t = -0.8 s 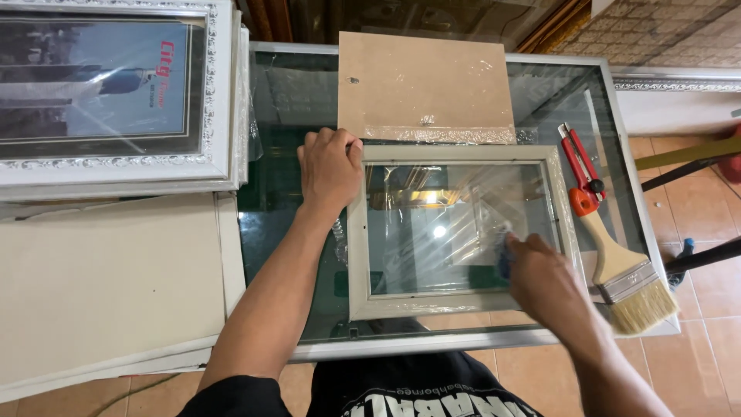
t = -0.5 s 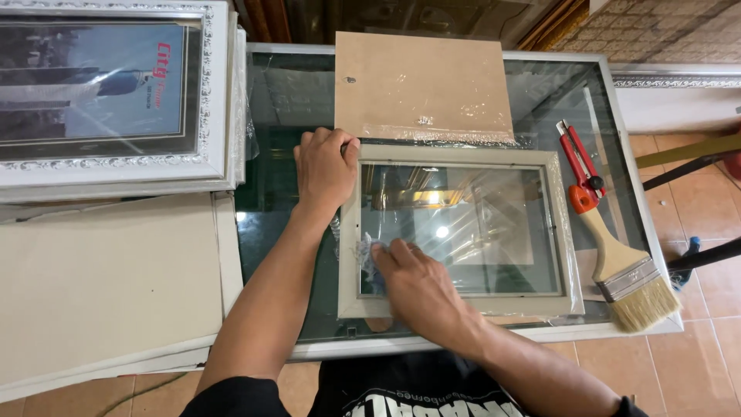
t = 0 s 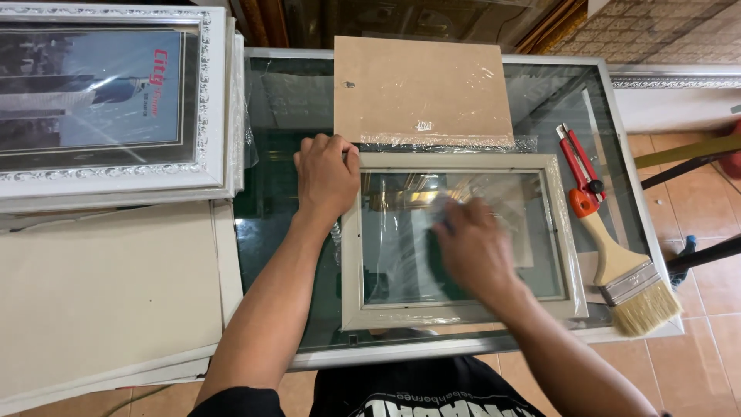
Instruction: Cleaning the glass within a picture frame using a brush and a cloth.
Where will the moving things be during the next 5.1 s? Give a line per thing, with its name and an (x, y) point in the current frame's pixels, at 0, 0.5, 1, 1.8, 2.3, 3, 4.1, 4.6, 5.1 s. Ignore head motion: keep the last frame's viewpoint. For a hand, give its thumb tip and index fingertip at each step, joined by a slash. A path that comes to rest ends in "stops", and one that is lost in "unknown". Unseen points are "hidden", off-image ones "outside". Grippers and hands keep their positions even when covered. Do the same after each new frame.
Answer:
small blue-grey cloth: (442, 215) (514, 185) (475, 179) (369, 185) (373, 287) (371, 189) (572, 300) (373, 272) (515, 224)
right hand: (437, 228)/(446, 207) (524, 208)/(523, 193) (486, 197)/(483, 190) (385, 184)/(369, 176) (394, 295)/(384, 300) (392, 183)/(367, 172) (584, 284)/(565, 294) (384, 267)/(373, 269) (532, 233)/(524, 217)

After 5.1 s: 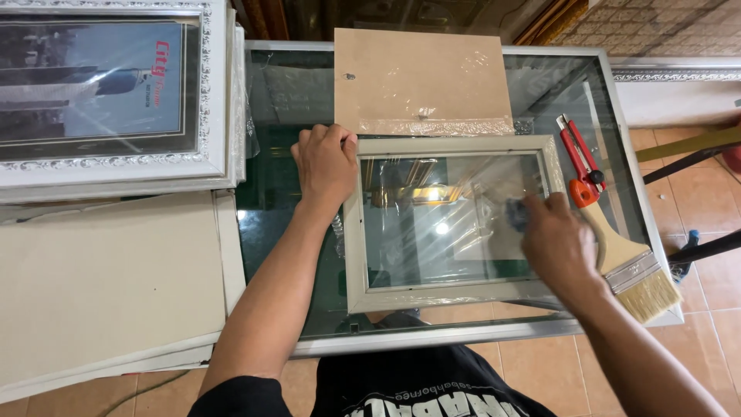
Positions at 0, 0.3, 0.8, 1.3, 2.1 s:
small blue-grey cloth: (518, 214) (390, 237) (459, 199) (523, 179) (490, 168)
right hand: (535, 223)/(527, 207) (391, 233)/(397, 233) (470, 210)/(460, 194) (524, 192)/(529, 177) (501, 185)/(504, 168)

